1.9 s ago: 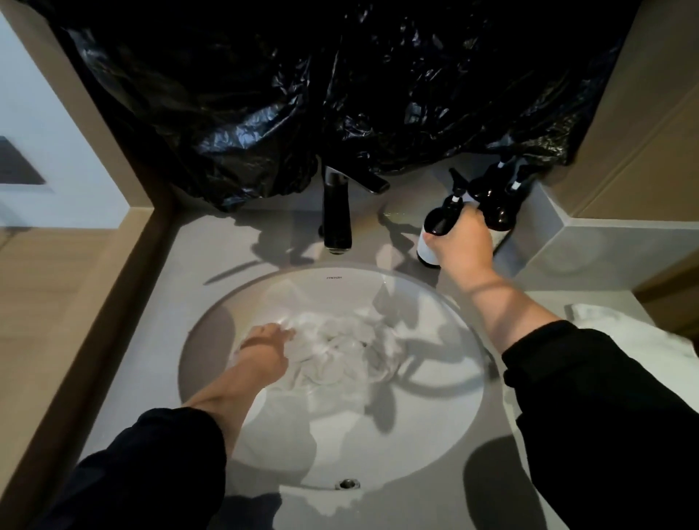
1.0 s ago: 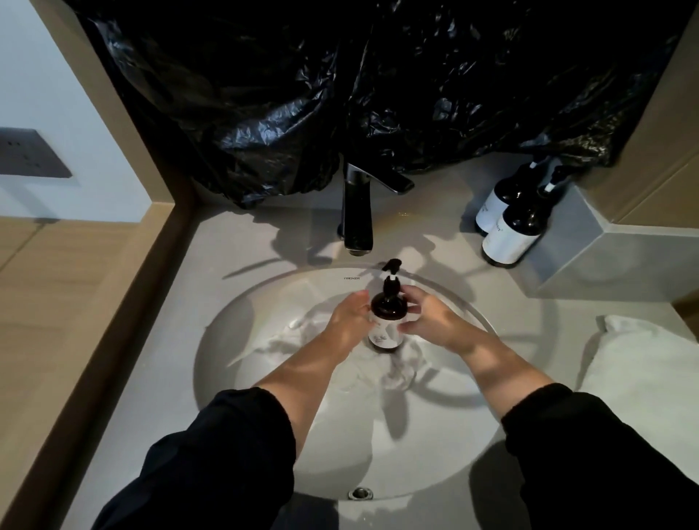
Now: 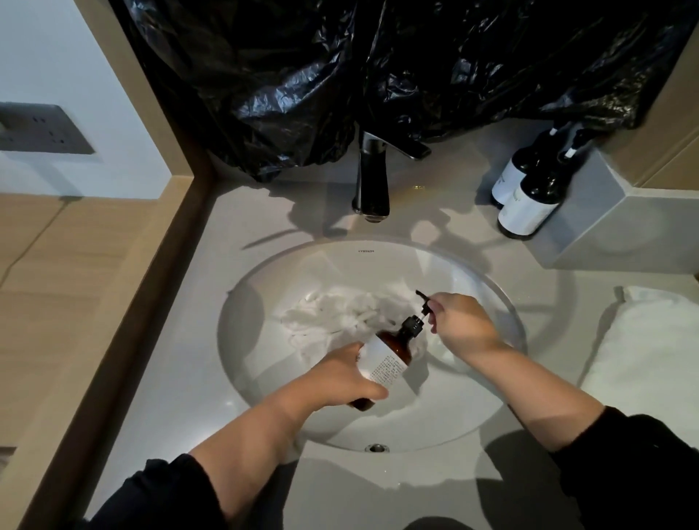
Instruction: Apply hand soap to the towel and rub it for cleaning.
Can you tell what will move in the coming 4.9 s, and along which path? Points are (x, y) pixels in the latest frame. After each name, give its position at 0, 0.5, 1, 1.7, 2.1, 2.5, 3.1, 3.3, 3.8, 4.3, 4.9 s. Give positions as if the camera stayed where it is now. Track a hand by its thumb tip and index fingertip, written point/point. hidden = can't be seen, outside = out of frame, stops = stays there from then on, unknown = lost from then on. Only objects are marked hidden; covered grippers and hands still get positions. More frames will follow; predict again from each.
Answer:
brown pump soap bottle with white label: (387, 354) (382, 352) (365, 334) (466, 203) (490, 202) (496, 202) stops
wet white towel: (344, 322) (344, 322) (344, 322) (344, 322) (344, 322) (351, 331) (339, 288) (344, 298) (343, 311) (312, 300) (330, 299)
left hand: (385, 392)/(380, 359) (382, 383)/(373, 355) (365, 369)/(352, 346) (335, 336)/(326, 303) (337, 334)/(328, 301) (340, 368)/(338, 300) (354, 291)/(360, 299) (349, 293)/(356, 293) (347, 350)/(338, 298) (348, 346)/(316, 317) (349, 355)/(337, 291)
right hand: (435, 301)/(431, 319) (423, 314)/(421, 325) (397, 288)/(393, 294) (519, 136)/(525, 137) (518, 146)/(542, 123) (390, 313)/(403, 287) (365, 285)/(373, 281) (372, 295)/(373, 303) (403, 285)/(405, 297) (339, 301)/(347, 305) (374, 311)/(378, 303)

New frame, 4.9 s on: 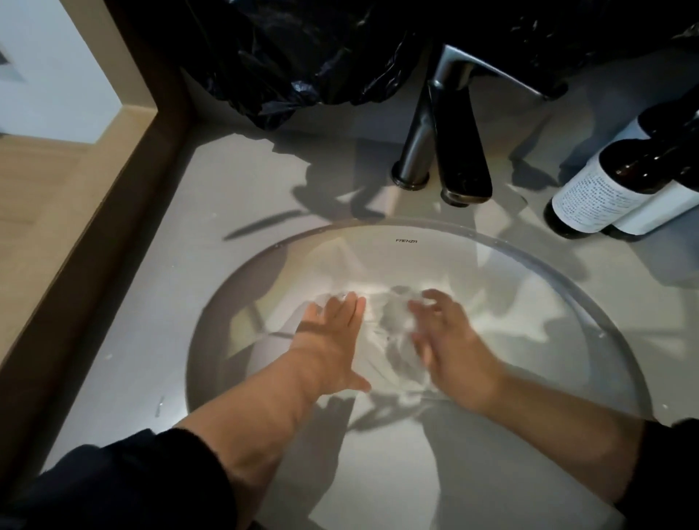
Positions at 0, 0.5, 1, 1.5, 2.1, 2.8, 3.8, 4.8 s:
wet white towel: (384, 339) (379, 331) (355, 338) (388, 340) (368, 341) (374, 341) (371, 333) (403, 342)
left hand: (373, 377)/(360, 290) (352, 330)/(353, 299) (345, 361)/(344, 308) (350, 357)/(337, 328) (358, 335)/(347, 307) (355, 351)/(367, 295) (324, 315)/(328, 312) (356, 366)/(370, 302)
right hand: (415, 326)/(415, 312) (398, 288)/(407, 277) (374, 344)/(379, 312) (437, 272)/(439, 272) (370, 305)/(376, 284) (381, 353)/(377, 318) (385, 286)/(394, 273) (443, 324)/(450, 310)

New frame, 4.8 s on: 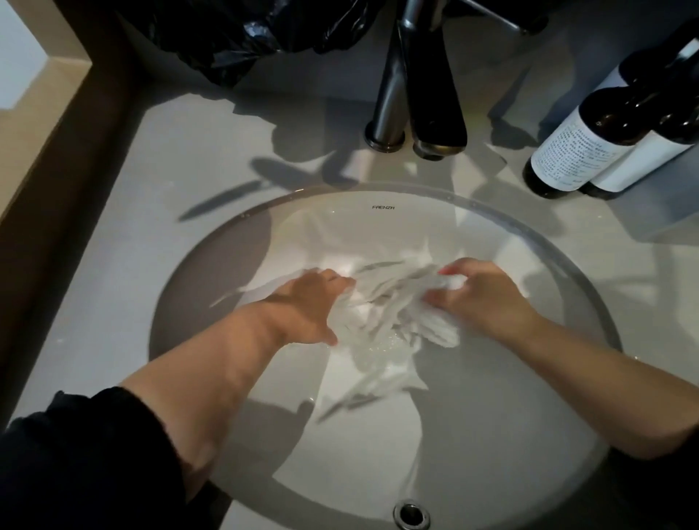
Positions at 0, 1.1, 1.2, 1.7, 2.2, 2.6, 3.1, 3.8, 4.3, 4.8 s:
wet white towel: (384, 311) (373, 315) (378, 319) (336, 314) (369, 305) (349, 304) (344, 303) (369, 306) (375, 312) (373, 322)
left hand: (337, 338)/(349, 274) (345, 309)/(350, 261) (329, 316)/(340, 281) (305, 335)/(307, 310) (323, 324)/(342, 267) (342, 333)/(334, 275) (342, 321)/(328, 282) (361, 313)/(352, 270) (339, 305)/(351, 296) (314, 328)/(322, 288)
right hand: (423, 291)/(430, 277) (387, 310)/(394, 276) (392, 310)/(396, 291) (346, 271)/(351, 272) (394, 340)/(393, 267) (355, 302)/(373, 264) (353, 280)/(356, 265) (379, 311)/(392, 270) (409, 326)/(397, 298) (412, 300)/(423, 295)

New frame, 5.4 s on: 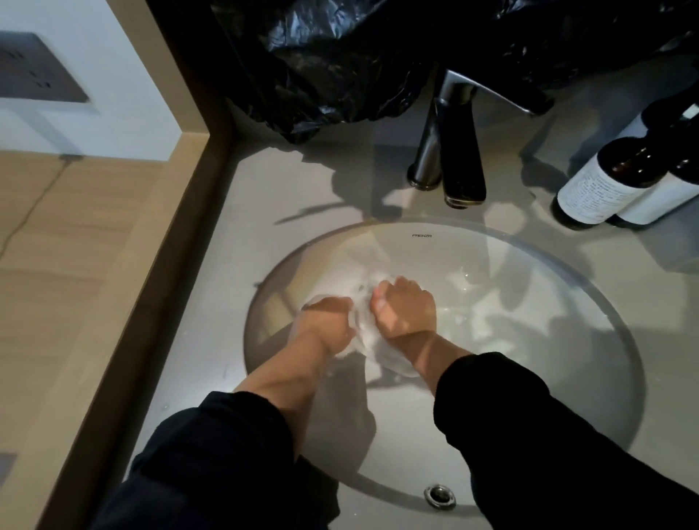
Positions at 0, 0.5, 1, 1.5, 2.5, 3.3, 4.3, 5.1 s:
wet white towel: (366, 326) (413, 339) (403, 320) (373, 326) (408, 324) (372, 323) (419, 348) (443, 319)
left hand: (356, 323)/(352, 313) (363, 326)/(356, 297) (369, 352)/(362, 303) (364, 340)/(356, 312) (374, 332)/(388, 305) (368, 339)/(355, 324) (387, 356)/(386, 304) (429, 332)/(420, 295)
right hand: (372, 293)/(379, 299) (475, 320)/(481, 329) (444, 299)/(440, 296) (385, 306)/(391, 293) (416, 340)/(424, 302) (389, 309)/(395, 290) (460, 371)/(467, 346) (452, 376)/(457, 359)

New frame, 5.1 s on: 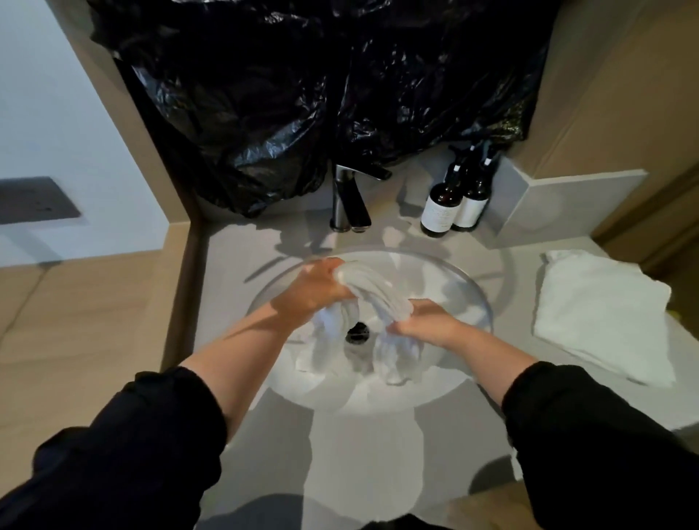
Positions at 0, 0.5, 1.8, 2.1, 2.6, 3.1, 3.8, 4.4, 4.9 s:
wet white towel: (369, 295) (368, 255) (380, 324) (364, 329) (331, 334) (333, 333) (338, 326) (333, 333) (344, 325)
left hand: (361, 299)/(353, 284) (337, 290)/(330, 259) (357, 364)/(358, 310) (338, 356)/(337, 305) (339, 344)/(322, 315) (339, 340)/(321, 320) (340, 340)/(323, 316) (330, 343)/(316, 312) (333, 340)/(323, 312)
right hand: (385, 330)/(386, 321) (367, 239)/(382, 232) (411, 293)/(421, 296) (399, 311)/(400, 303) (334, 319)/(341, 320) (342, 331)/(344, 333) (350, 330)/(351, 307) (343, 334)/(351, 317) (378, 280)/(371, 274)

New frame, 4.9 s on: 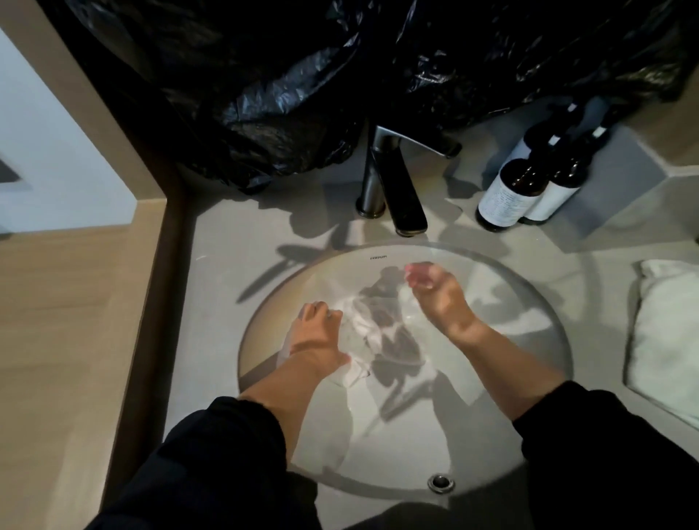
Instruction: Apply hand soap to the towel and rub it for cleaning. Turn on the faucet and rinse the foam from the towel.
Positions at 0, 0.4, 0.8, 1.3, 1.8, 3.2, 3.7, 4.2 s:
wet white towel: (366, 333) (366, 339) (367, 342) (358, 338) (401, 317) (376, 332) (387, 332) (390, 333)
dark metal faucet lever handle: (418, 136) (418, 136) (414, 122) stops
left hand: (352, 353)/(340, 314) (354, 353)/(337, 308) (357, 350)/(336, 312) (348, 355)/(337, 329) (420, 359)/(413, 319) unknown
right hand: (414, 284)/(406, 274) (458, 172)/(460, 160) (459, 154)/(456, 134) (384, 330)/(395, 310) (434, 326)/(411, 301) (402, 272)/(398, 291) (409, 273)/(398, 269) (391, 257)/(372, 280)

